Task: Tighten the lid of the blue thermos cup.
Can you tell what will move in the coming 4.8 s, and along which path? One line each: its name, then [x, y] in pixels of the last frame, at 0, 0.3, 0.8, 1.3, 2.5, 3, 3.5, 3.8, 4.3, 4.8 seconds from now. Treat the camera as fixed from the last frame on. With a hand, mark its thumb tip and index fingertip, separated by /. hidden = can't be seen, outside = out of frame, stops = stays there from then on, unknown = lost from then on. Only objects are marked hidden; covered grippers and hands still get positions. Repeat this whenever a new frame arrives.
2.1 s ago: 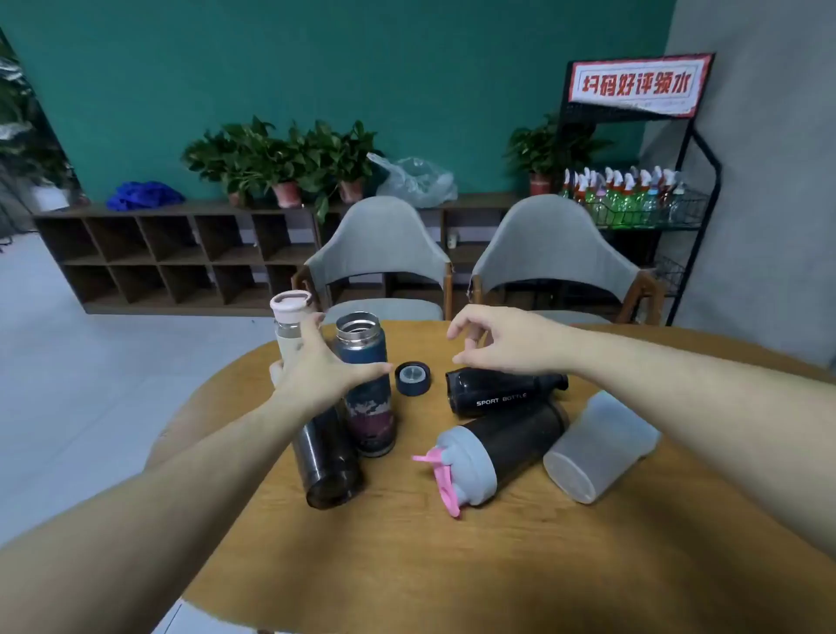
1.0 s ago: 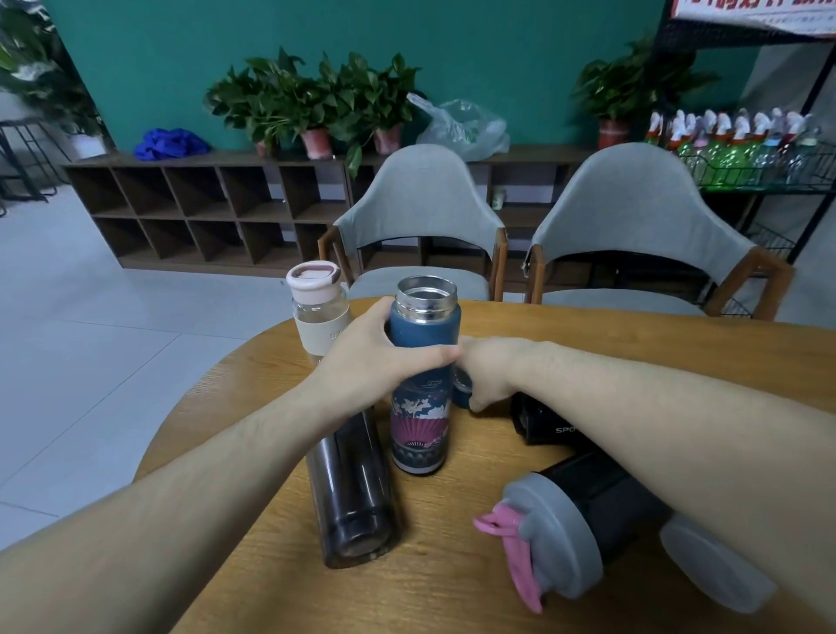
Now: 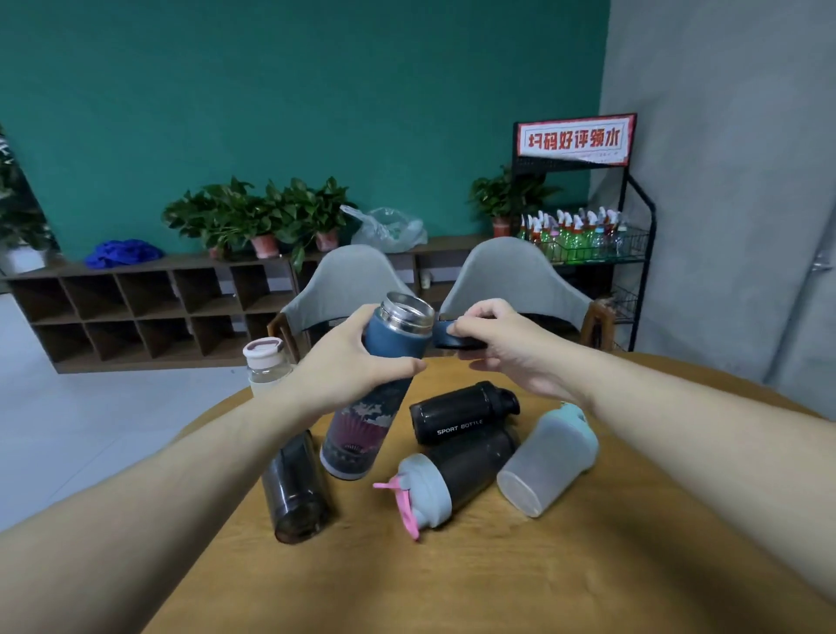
blue patterned thermos: [374, 390] [391, 439] [396, 453] [401, 452] [417, 442] [428, 440] [430, 438] [413, 454] [439, 406] [448, 381]
blue thermos lid: [456, 333] [491, 347] [486, 370] [479, 389] [487, 413] [492, 415] [489, 412] [493, 428] [496, 386] [499, 362]
left hand: [425, 362]/[406, 317] [454, 420]/[439, 358] [465, 441]/[459, 370] [466, 445]/[460, 373] [472, 458]/[468, 379] [472, 462]/[475, 383] [473, 459]/[475, 379] [468, 468]/[483, 398] [479, 437]/[480, 358] [489, 414]/[476, 336]
right hand: [443, 330]/[460, 323] [483, 333]/[471, 347] [493, 392]/[472, 344] [469, 388]/[466, 359] [496, 446]/[459, 387] [482, 444]/[461, 366] [471, 398]/[475, 376] [480, 454]/[454, 381] [484, 396]/[481, 351] [529, 328]/[527, 313]

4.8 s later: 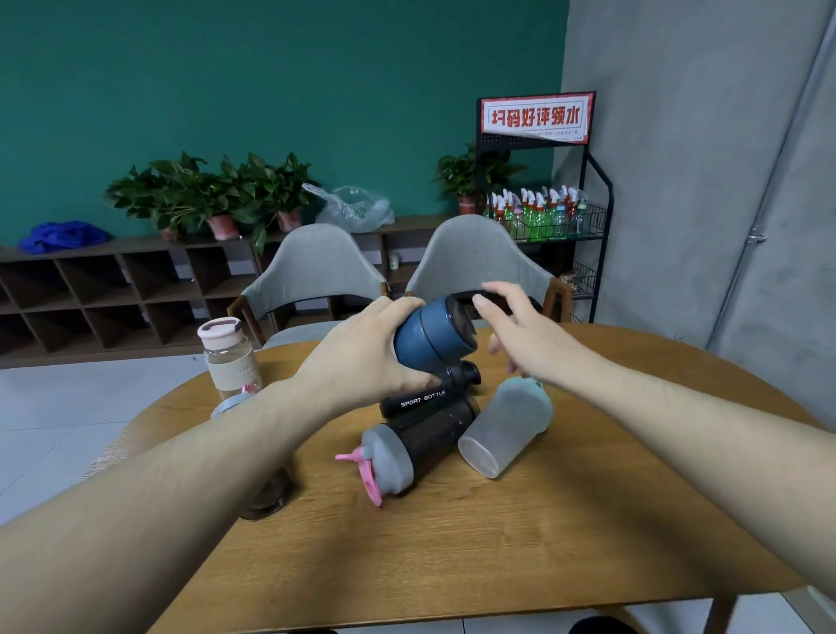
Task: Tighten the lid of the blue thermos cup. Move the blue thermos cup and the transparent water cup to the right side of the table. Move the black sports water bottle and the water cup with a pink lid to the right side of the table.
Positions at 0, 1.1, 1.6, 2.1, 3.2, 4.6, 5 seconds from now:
blue patterned thermos: [402, 348] [439, 341] [510, 313] [617, 321] [623, 316] [624, 309] [624, 309]
blue thermos lid: [451, 327] [479, 325] [569, 269] [621, 259] [630, 267] stops
translucent shaker with teal lid: [506, 426] [514, 427] [624, 365] [711, 339] [666, 319] [666, 305] [666, 305]
left hand: [442, 378]/[430, 303] [474, 377]/[458, 301] [572, 325]/[547, 257] [659, 292]/[598, 269] [662, 289]/[609, 277] [410, 386]/[413, 369] [416, 391]/[412, 353]
right hand: [480, 295]/[480, 281] [499, 405]/[547, 396] [590, 367]/[647, 315] [677, 354]/[729, 310] [647, 335]/[685, 292] [491, 436]/[465, 380] [451, 469]/[400, 410]

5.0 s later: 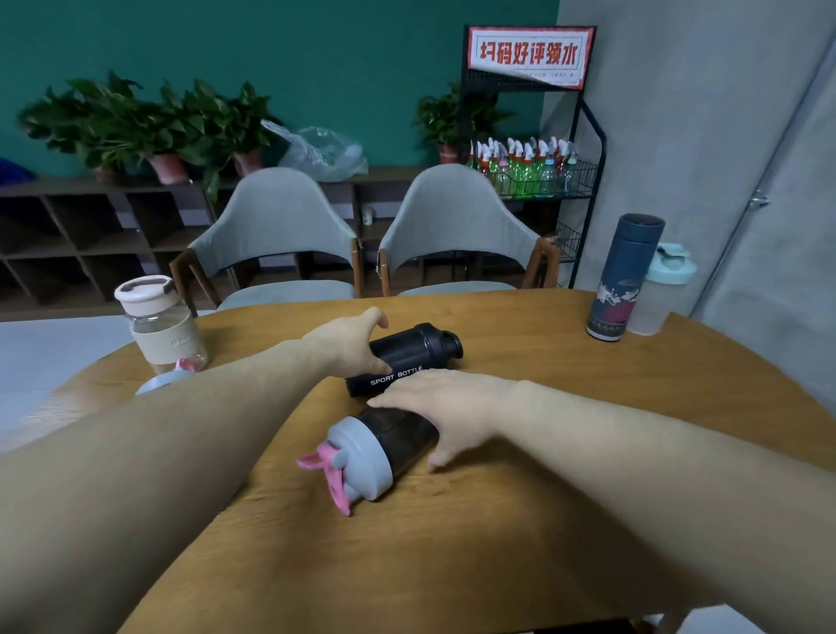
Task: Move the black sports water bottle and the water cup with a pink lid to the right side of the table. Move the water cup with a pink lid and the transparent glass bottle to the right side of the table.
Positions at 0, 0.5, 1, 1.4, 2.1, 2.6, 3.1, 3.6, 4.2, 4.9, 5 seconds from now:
black sport bottle: [404, 359] [402, 361] [477, 320] [605, 320] [654, 316] [665, 316] [680, 296] stops
dark shaker with gray and pink lid: [383, 444] [413, 417] [568, 355] [723, 332] [725, 312] [717, 307] [724, 296] stops
dark shaker with gray and pink lid: [170, 383] [170, 383] [170, 383] [170, 383] [170, 383] [170, 383] [170, 383] [170, 383] [170, 383] [109, 438] [97, 436]
left hand: [388, 369]/[385, 323] [405, 381]/[394, 326] [509, 336]/[475, 301] [635, 342]/[587, 297] [678, 336]/[625, 298] [687, 342]/[616, 300] [617, 353]/[565, 325] [371, 379]/[364, 370] [199, 390]/[126, 389] [126, 400]/[102, 419] [114, 401]/[104, 419]
right hand: [429, 462]/[369, 392] [439, 443]/[406, 375] [553, 381]/[571, 323] [695, 344]/[730, 317] [701, 323]/[729, 302] [693, 341]/[726, 312] [666, 372]/[676, 363] [427, 377]/[440, 339] [240, 367]/[257, 336] [142, 346]/[201, 303] [128, 346]/[190, 305]

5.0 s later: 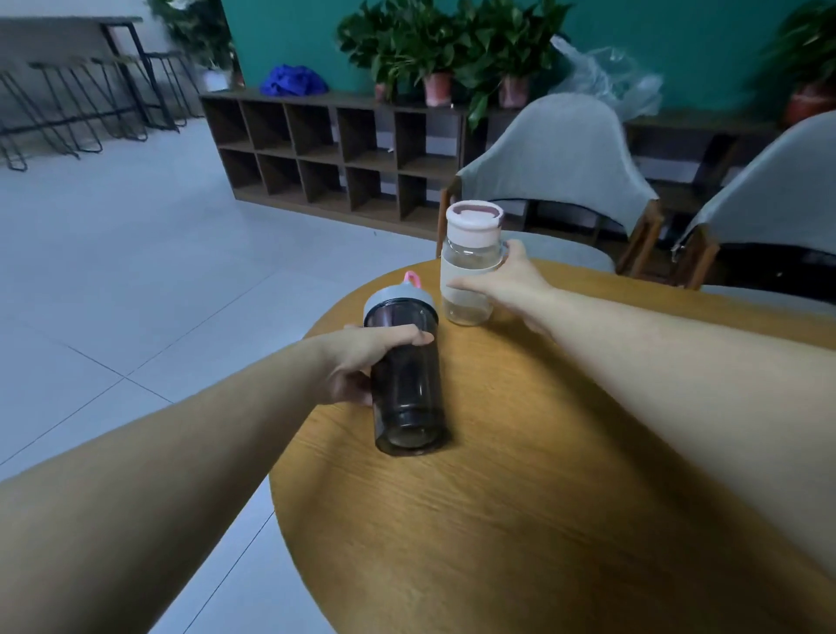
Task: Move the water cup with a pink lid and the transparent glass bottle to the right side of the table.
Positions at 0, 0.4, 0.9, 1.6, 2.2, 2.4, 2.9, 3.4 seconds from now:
dark shaker with gray and pink lid: [405, 369] [410, 351] [577, 351] outside outside outside outside outside
glass bottle with white sleeve: [470, 264] [485, 273] [683, 316] outside hidden hidden hidden hidden
left hand: [439, 342]/[401, 346] [444, 333]/[408, 316] [643, 354]/[551, 303] outside unknown
right hand: [443, 278]/[497, 245] [452, 277]/[500, 252] [668, 316]/[705, 280] outside unknown

